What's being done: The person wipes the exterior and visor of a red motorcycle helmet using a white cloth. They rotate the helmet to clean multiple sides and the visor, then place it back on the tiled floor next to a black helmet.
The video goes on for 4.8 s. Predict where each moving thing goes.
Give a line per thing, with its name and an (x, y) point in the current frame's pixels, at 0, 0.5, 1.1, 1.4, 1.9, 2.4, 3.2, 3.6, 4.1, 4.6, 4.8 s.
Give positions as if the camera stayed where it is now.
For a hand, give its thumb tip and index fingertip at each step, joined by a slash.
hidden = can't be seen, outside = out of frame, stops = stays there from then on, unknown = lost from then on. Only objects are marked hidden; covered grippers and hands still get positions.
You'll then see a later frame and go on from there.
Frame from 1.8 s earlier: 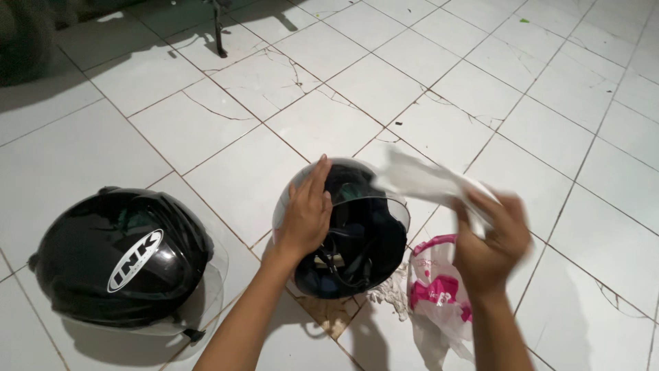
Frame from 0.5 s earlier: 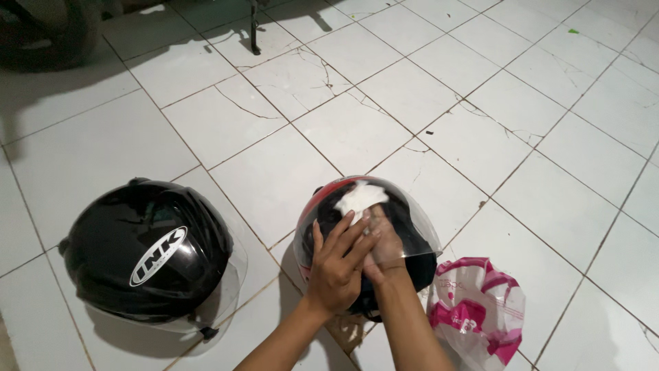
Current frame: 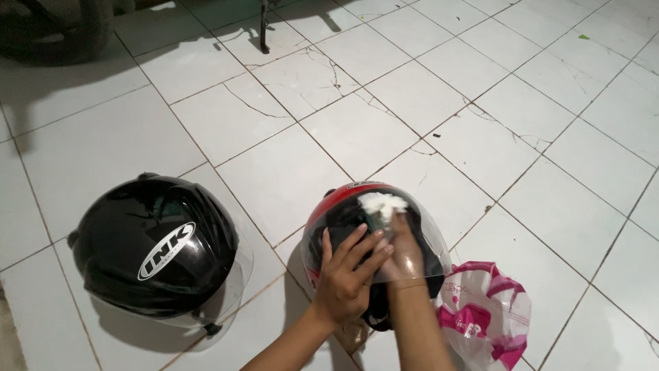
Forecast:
white cloth: (382, 206) (383, 211) (370, 214) (336, 231) (334, 235) (332, 240) (375, 242) (385, 262) (404, 255) (395, 252) (394, 263)
left hand: (367, 268)/(390, 249) (361, 278)/(391, 257) (361, 279)/(389, 258) (366, 277)/(390, 257) (369, 266)/(382, 245) (373, 271)/(382, 249) (369, 261)/(375, 238) (368, 256)/(375, 235) (376, 262)/(382, 240) (371, 270)/(365, 243) (373, 269)/(364, 241)
right hand: (393, 215)/(385, 205) (394, 217)/(384, 211) (386, 223)/(380, 211) (354, 232)/(351, 227) (368, 264)/(364, 260) (348, 249)/(341, 241) (389, 250)/(384, 235) (396, 268)/(394, 246) (411, 268)/(405, 250) (414, 263)/(411, 241) (420, 276)/(408, 247)

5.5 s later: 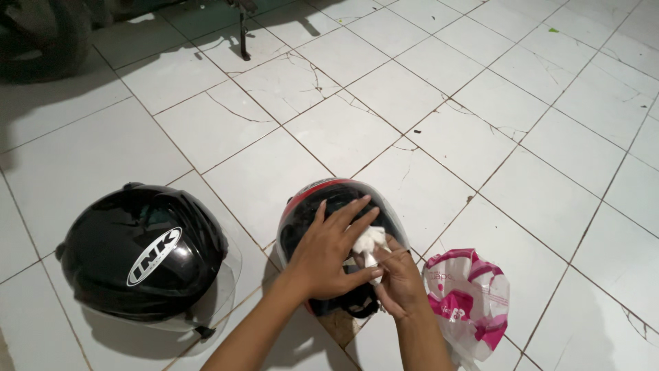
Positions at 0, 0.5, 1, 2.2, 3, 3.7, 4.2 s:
white cloth: (370, 247) (361, 236) (345, 251) (325, 233) (375, 230) (383, 228) (369, 212)
left hand: (380, 274)/(373, 205) (376, 275)/(319, 200) (369, 277)/(325, 215) (370, 281)/(331, 225) (373, 278)/(338, 229) (369, 268)/(332, 221) (363, 272)/(331, 226)
right hand: (375, 245)/(372, 230) (362, 241)/(359, 233) (354, 257)/(338, 250) (328, 234)/(322, 229) (380, 231)/(374, 221) (393, 233)/(386, 222) (368, 208)/(364, 203)

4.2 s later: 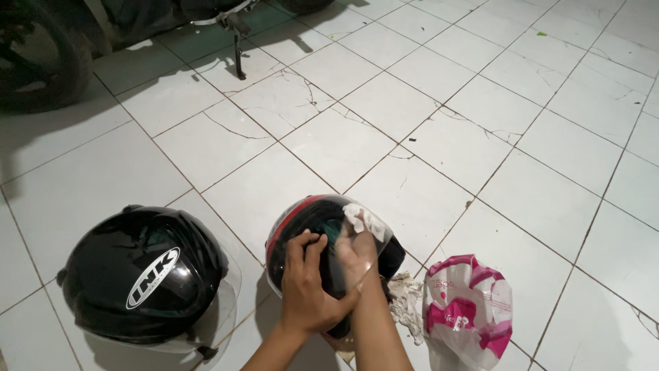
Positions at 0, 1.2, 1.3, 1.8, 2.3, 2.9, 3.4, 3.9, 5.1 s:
red motorcycle helmet with clear visor: (335, 263) (340, 260) (339, 260) (341, 262) (340, 261) (333, 259) (328, 259) (341, 256) (343, 248)
white cloth: (366, 222) (328, 225) (292, 254) (349, 220) (361, 213) (373, 220) (374, 229) (356, 236) (351, 224)
left hand: (358, 282)/(324, 238) (367, 291)/(338, 241) (367, 291)/(338, 239) (371, 292)/(345, 242) (366, 284)/(336, 236) (362, 268)/(327, 227) (370, 258)/(333, 219) (368, 278)/(344, 228) (370, 292)/(351, 238)
right hand: (364, 217)/(360, 213) (334, 236)/(327, 237) (322, 252)/(318, 256) (345, 218)/(334, 229) (358, 215)/(355, 208) (382, 219)/(378, 208) (383, 240)/(378, 227) (347, 243)/(338, 233) (347, 231)/(342, 223)

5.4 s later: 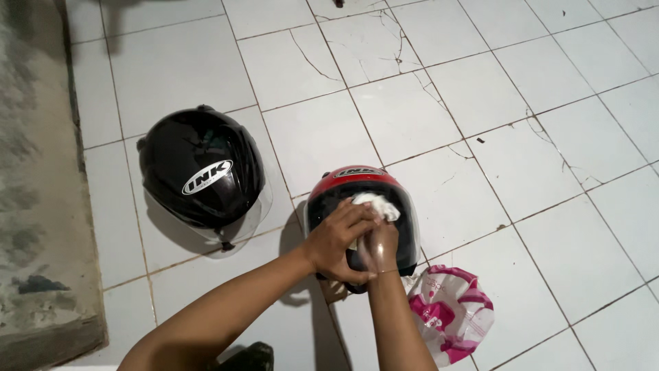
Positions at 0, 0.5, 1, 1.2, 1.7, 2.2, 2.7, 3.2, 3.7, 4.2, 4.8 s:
white cloth: (376, 207) (324, 220) (336, 208) (324, 218) (360, 230) (399, 243) (409, 248) (395, 231) (393, 215) (395, 267) (369, 262)
left hand: (370, 276)/(376, 224) (373, 275)/(379, 221) (381, 277)/(387, 225) (381, 276)/(387, 223) (385, 270)/(387, 219) (387, 265)/(382, 212) (377, 255)/(368, 202) (363, 266)/(362, 217) (357, 267)/(355, 218) (354, 254)/(357, 208) (365, 256)/(367, 207)
right hand: (377, 212)/(369, 209) (352, 223)/(353, 206) (353, 226)/(356, 206) (354, 231)/(357, 210) (355, 254)/(352, 241) (394, 253)/(394, 237) (412, 250)/(405, 237) (402, 241)/(395, 230) (439, 246)/(409, 210) (418, 260)/(402, 255) (369, 267)/(357, 255)

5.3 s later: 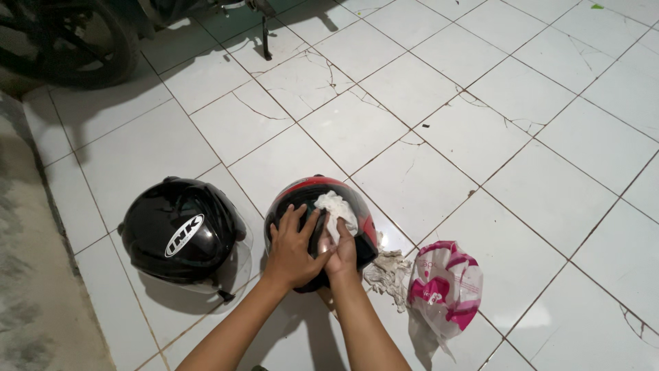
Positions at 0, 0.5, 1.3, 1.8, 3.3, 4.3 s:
red motorcycle helmet with clear visor: (320, 232) (323, 231) (315, 239) (316, 239) (320, 241) (333, 253)
white cloth: (337, 211) (343, 203) (378, 263) (340, 223) (335, 226) (291, 231)
left hand: (332, 251)/(318, 210) (339, 251)/(319, 211) (345, 257)/(330, 216) (332, 265)/(315, 217) (309, 234)/(248, 222) (314, 257)/(269, 206)
right hand: (341, 219)/(334, 212) (352, 211)/(343, 199) (389, 264)/(388, 256) (332, 244)/(336, 222) (336, 245)/(334, 230) (302, 253)/(292, 233)

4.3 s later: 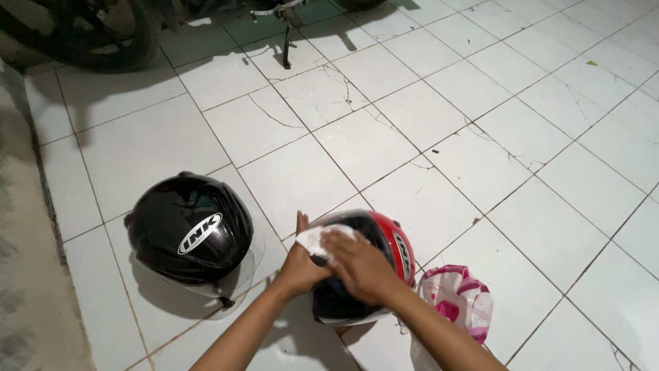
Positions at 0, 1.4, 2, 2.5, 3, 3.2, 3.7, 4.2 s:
red motorcycle helmet with clear visor: (357, 265) (354, 266) (365, 256) (365, 248) (355, 256) (356, 253) (353, 255) (355, 222)
white cloth: (322, 239) (366, 212) (363, 222) (362, 212) (379, 191) (381, 187) (405, 181) (377, 172)
left hand: (338, 267)/(295, 211) (336, 252)/(330, 225) (313, 244)/(302, 236) (335, 251)/(322, 244) (315, 266)/(312, 261) (318, 263)/(307, 247) (315, 263)/(310, 254) (351, 269)/(337, 262)
right hand: (333, 262)/(323, 241) (370, 218)/(371, 218) (362, 246)/(360, 222) (369, 238)/(359, 218) (392, 215)/(383, 197) (396, 205)/(387, 188) (411, 197)/(407, 186) (404, 195)/(383, 173)

